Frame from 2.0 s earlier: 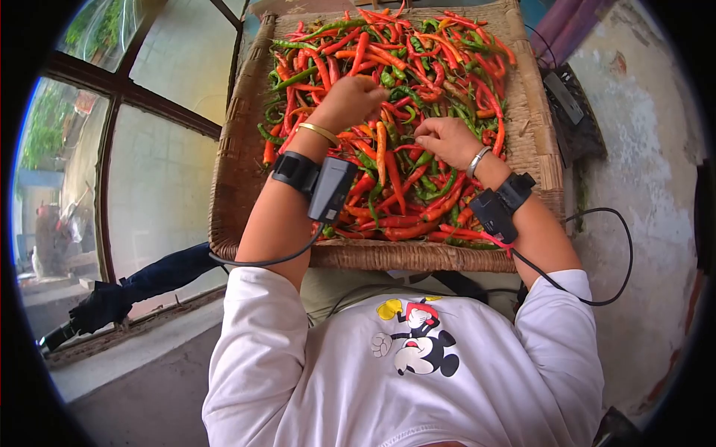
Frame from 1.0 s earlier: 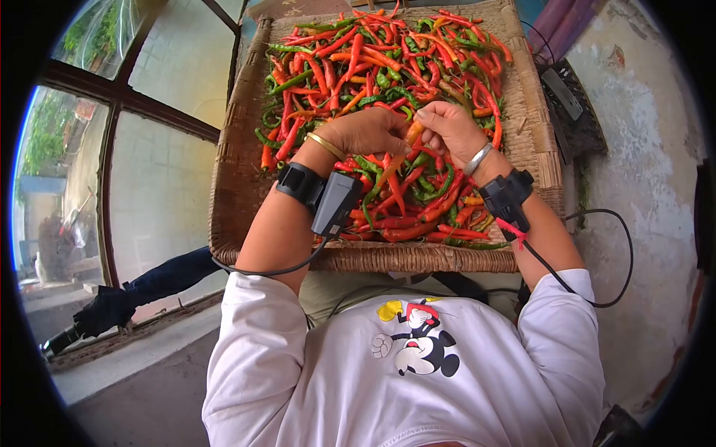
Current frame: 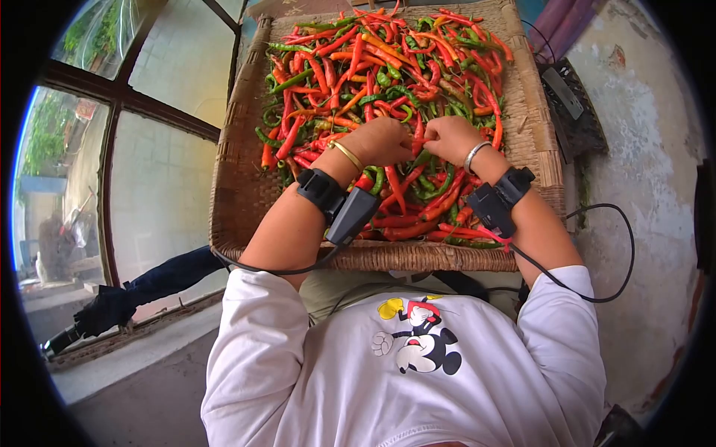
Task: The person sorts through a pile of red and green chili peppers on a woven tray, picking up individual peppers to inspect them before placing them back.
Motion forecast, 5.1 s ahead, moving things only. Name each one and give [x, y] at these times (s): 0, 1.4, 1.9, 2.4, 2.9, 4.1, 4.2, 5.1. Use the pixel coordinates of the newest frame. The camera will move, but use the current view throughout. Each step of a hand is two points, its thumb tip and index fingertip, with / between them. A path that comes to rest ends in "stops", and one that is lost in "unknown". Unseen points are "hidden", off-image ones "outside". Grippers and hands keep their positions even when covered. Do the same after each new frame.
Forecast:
thin red chili: [415, 148] [358, 47] hidden hidden hidden hidden hidden hidden
curved dark green chili: [444, 183] [435, 175] [442, 141] [383, 86] [341, 70] [333, 68] stops
tapered orange-red chili: [395, 187] [395, 187] [395, 187] [395, 187] [395, 187] [401, 69] [394, 60] [310, 45]
left hand: [403, 160]/[400, 150] [354, 54]/[360, 64] [429, 163]/[419, 151] [415, 95]/[411, 102] [368, 71]/[372, 82] [407, 97]/[401, 107] [402, 87]/[398, 100] [330, 45]/[347, 48]
right hand: [427, 146]/[431, 141] [414, 145]/[412, 153] [433, 106]/[422, 113] [411, 118]/[407, 131] [420, 110]/[415, 119] [413, 117]/[402, 118] [405, 123]/[398, 118] [417, 124]/[418, 126]

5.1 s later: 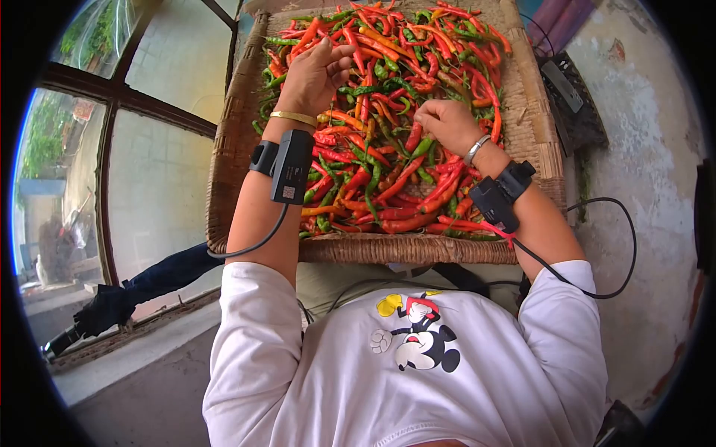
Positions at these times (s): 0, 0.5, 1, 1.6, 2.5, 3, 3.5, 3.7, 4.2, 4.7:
small light green chili: [422, 146] [424, 137] [410, 62] [408, 83] hidden hidden hidden hidden hidden hidden
long thick red chili: [401, 180] [401, 180] [401, 180] [401, 180] [401, 180] [395, 183] [405, 125] [396, 94] [382, 80] [336, 43]
left hand: [326, 37]/[343, 40] [415, 147]/[409, 135] [409, 84]/[425, 96] [405, 90]/[410, 100] [410, 178]/[398, 165] [410, 181]/[399, 168] [399, 93]/[392, 106] [367, 60]/[371, 75] [385, 69]/[387, 96] [414, 128]/[411, 121]
right hand: [416, 116]/[416, 118] [435, 138]/[427, 128] [421, 99]/[418, 98] [416, 102]/[417, 117] [437, 89]/[437, 105] [433, 94]/[433, 107] [407, 126]/[408, 140] [410, 114]/[408, 132] [404, 128]/[403, 127] [423, 158]/[416, 152]

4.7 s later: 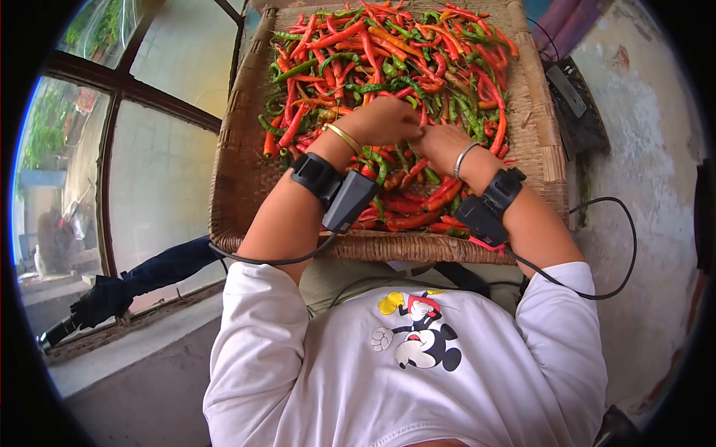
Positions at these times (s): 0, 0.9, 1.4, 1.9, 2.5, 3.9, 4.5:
short red chili: [414, 172] [413, 94] [407, 78] [370, 47] hidden hidden hidden
bright red chili: hidden hidden [452, 167] [452, 167] [465, 166] [411, 78] [393, 62]
left hand: [421, 127]/[417, 120] [418, 105]/[414, 117] [422, 89]/[423, 98] [366, 45]/[374, 51] [459, 182]/[451, 164] [424, 90]/[422, 113] [408, 73]/[410, 90]
right hand: [428, 157]/[421, 151] [432, 101]/[436, 113] [423, 112]/[423, 119] [442, 104]/[440, 106] [450, 101]/[449, 105] [418, 125]/[425, 133] [407, 149]/[408, 154]

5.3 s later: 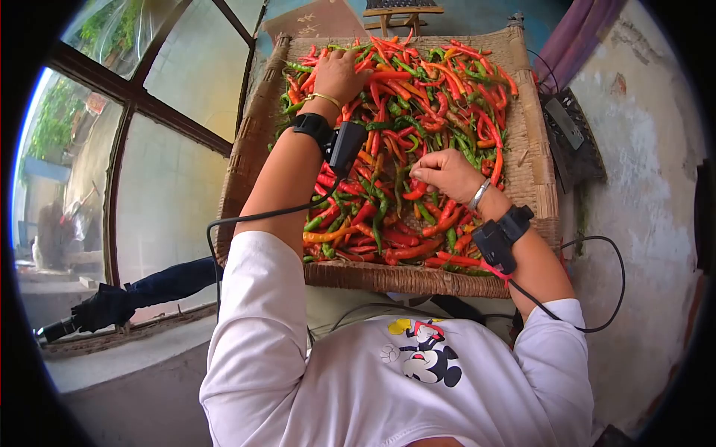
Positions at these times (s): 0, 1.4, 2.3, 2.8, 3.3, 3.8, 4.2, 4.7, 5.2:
slim red chili: hidden [433, 154] [430, 120] [449, 106] hidden hidden hidden hidden hidden
bunch of red and orange chilies: hidden hidden hidden hidden [420, 115] [423, 119] [416, 105] [422, 167] [418, 174]
left hand: [370, 73]/[353, 52] [388, 142]/[377, 113] [426, 244]/[441, 222] [402, 117]/[386, 100] [414, 119]/[392, 106] [417, 128]/[397, 111] [416, 111]/[408, 101] [397, 184]/[398, 149] [443, 77]/[416, 60]
right hand: [414, 172]/[416, 178] [453, 126]/[445, 134] [460, 105]/[448, 107] [470, 104]/[461, 99] [431, 128]/[443, 120] [423, 123]/[437, 121] [424, 103]/[420, 101] [450, 165]/[444, 158] [497, 66]/[503, 62]

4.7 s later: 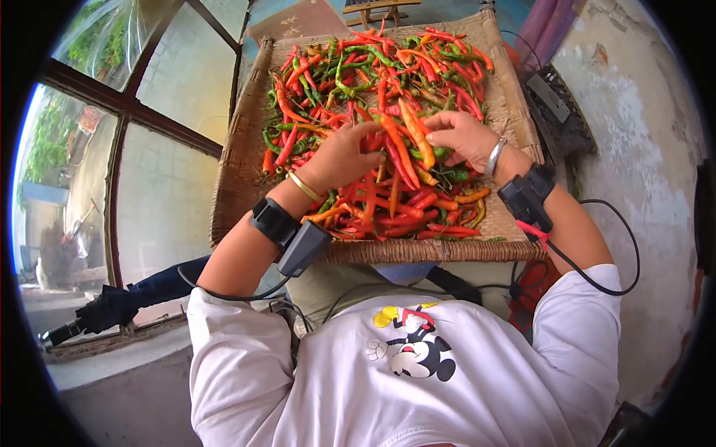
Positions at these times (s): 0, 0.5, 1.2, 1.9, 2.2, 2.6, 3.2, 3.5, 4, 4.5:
bunch of red and green chilies: [439, 61] [439, 61] [431, 54] [442, 20] [428, 24] [400, 134] [392, 162] [392, 162] hidden hidden
left hand: [378, 158]/[377, 126] [415, 57]/[389, 45] [431, 70]/[397, 58] [448, 30]/[432, 17] [430, 45]/[410, 23] [379, 180]/[360, 123] [339, 157]/[333, 120] [350, 164]/[370, 135] [394, 166]/[392, 142] [405, 151]/[400, 137]
right hand: [426, 134]/[422, 131] [468, 43]/[476, 40] [440, 51]/[456, 50] [458, 13]/[451, 13] [448, 18]/[441, 18] [429, 130]/[431, 97] [471, 115]/[470, 101] [419, 128]/[429, 123] [413, 135]/[428, 136] [427, 134]/[440, 138]

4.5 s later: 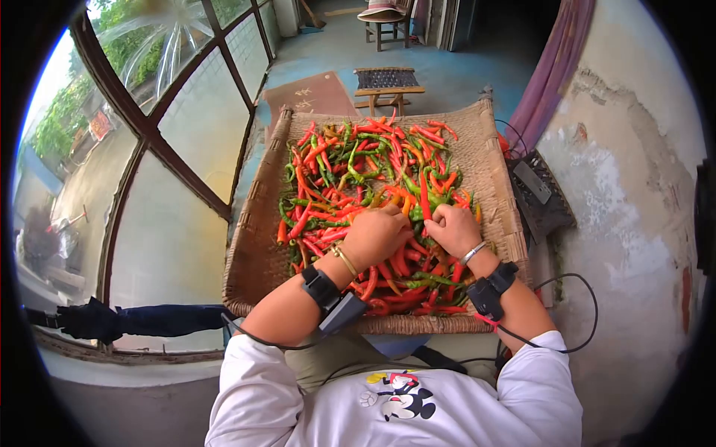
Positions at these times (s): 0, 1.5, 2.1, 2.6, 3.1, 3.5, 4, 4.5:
straight red chili: [425, 199] [426, 214] [391, 159] hidden hidden hidden hidden hidden
long light green chili: hidden [412, 199] [412, 199] [424, 200] [420, 203] [424, 207] [427, 211] [440, 227]
left hand: [410, 235]/[406, 223] [425, 246]/[419, 240] [392, 171]/[399, 182] [416, 209]/[415, 202] [407, 226]/[408, 218] [411, 213]/[415, 192] [421, 224]/[426, 201] [420, 233]/[427, 219]
right hand: [429, 222]/[438, 225] [436, 202]/[430, 224] [447, 194]/[435, 203] [431, 209]/[426, 216] [415, 239]/[419, 230] [430, 227]/[424, 220] [452, 205]/[439, 200] [434, 203]/[422, 196]

